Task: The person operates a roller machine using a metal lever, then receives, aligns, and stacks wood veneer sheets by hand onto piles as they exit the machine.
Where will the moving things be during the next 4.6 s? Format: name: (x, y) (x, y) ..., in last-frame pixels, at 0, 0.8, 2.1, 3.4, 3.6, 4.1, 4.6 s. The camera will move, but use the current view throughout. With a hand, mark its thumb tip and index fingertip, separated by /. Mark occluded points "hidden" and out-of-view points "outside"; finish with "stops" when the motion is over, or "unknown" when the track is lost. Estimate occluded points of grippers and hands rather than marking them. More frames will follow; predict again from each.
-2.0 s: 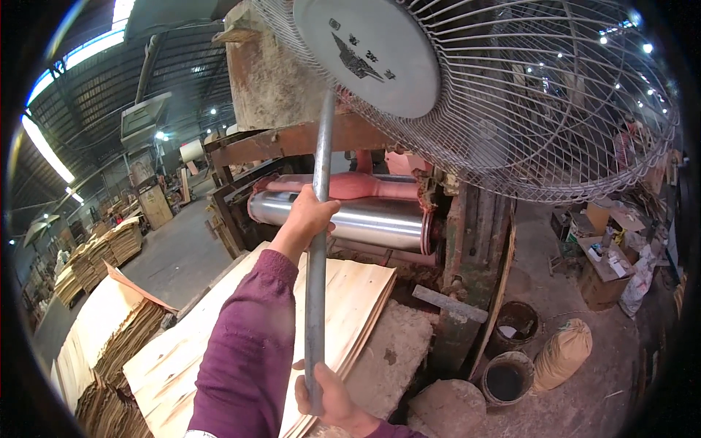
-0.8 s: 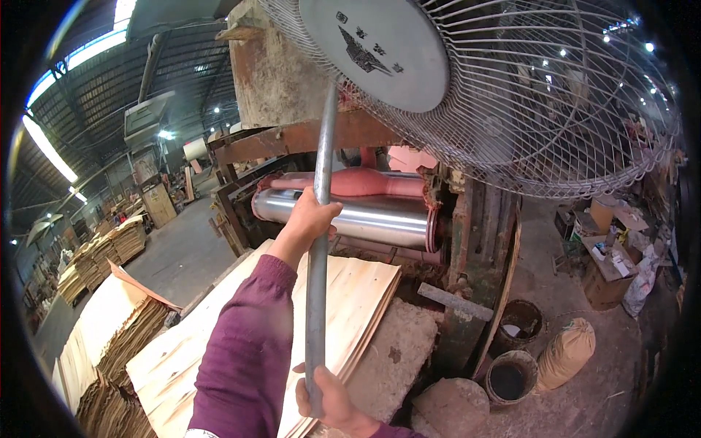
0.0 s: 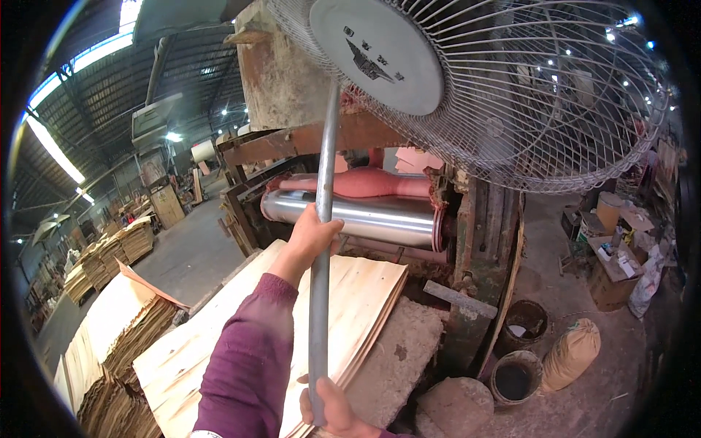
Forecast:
long metal lever: (321, 257) (322, 254) (363, 272) (391, 259) (389, 269) (378, 304) (378, 304)
left hand: (340, 223)/(328, 214) (334, 216)/(325, 210) (377, 239)/(370, 233) (295, 405)/(299, 394) outside outside outside
right hand: (320, 377)/(298, 381) (329, 418)/(317, 417) outside (346, 413)/(349, 417) (345, 412)/(355, 419) outside outside

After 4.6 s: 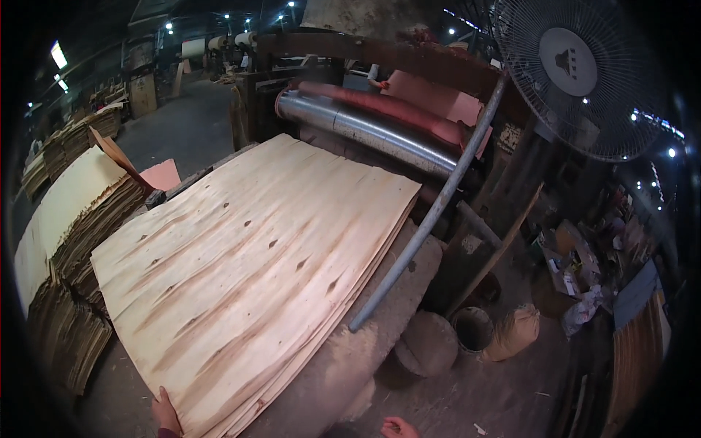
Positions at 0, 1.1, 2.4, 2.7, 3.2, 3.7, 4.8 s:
pink veneer sheet with two dark knots: hidden hidden (207, 130) (207, 130) (207, 130) (214, 119) (192, 131)
left hand: (161, 388)/(158, 396) (149, 377)/(166, 385) (116, 207)/(119, 212) (117, 179)/(119, 181) (190, 166)/(190, 169) (201, 153)/(207, 155) (178, 210)/(185, 216)
right hand: (380, 426)/(380, 416) (252, 398)/(276, 383) (172, 257)/(186, 257) (175, 258)/(188, 260) (169, 259)/(182, 261) (177, 230)/(184, 244) (210, 101)/(214, 99)

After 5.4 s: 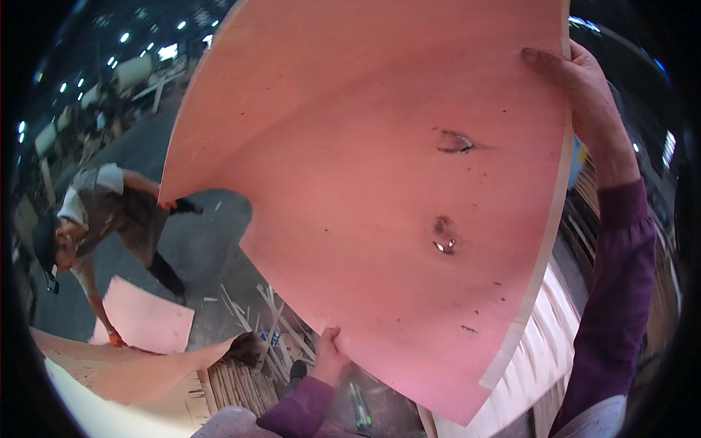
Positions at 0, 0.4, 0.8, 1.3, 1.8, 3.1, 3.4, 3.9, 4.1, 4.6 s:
pink veneer sheet with two dark knots: (389, 186) (498, 291) (553, 351) (529, 357) (519, 295) (500, 271) (501, 269) (497, 265) (496, 265) (488, 266)
left hand: (336, 327)/(347, 317) (417, 370)/(421, 352) (478, 390)/(480, 373) (483, 365)/(487, 353) (492, 297)/(490, 286) (511, 394)/(491, 369) (513, 391)/(490, 369) (516, 382)/(496, 358) (513, 384)/(490, 361) (509, 385)/(486, 363)
right hand: (529, 57)/(521, 47) (648, 298)/(657, 282) unknown

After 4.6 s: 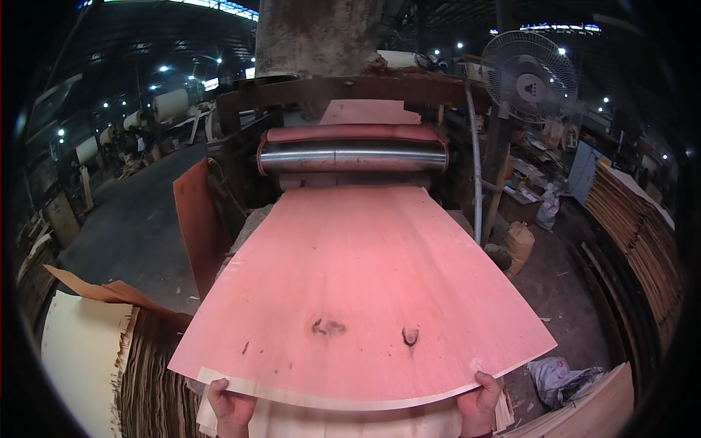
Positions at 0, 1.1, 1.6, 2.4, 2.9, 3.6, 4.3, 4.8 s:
pink veneer sheet with two dark knots: (357, 285) (354, 267) (356, 267) (354, 232) (348, 197) (348, 197) hidden hidden
pink veneer sheet with a row of brown spots: (199, 224) (199, 224) (199, 224) (199, 224) (199, 224) (199, 224) (197, 220) (202, 272)
left hand: (225, 383)/(229, 352) (239, 338)/(244, 314) (240, 340)/(245, 316) (267, 275)/(276, 275) (279, 399)/(267, 363) (180, 231)/(195, 237) (195, 237)/(194, 235) (197, 348)/(209, 346)
right hand: (478, 377)/(485, 349) (458, 339)/(463, 320) (460, 340)/(463, 321) (432, 281)/(441, 276) (381, 381)/(407, 351) (289, 373)/(323, 358) (279, 369)/(315, 360) (214, 235)/(229, 234)

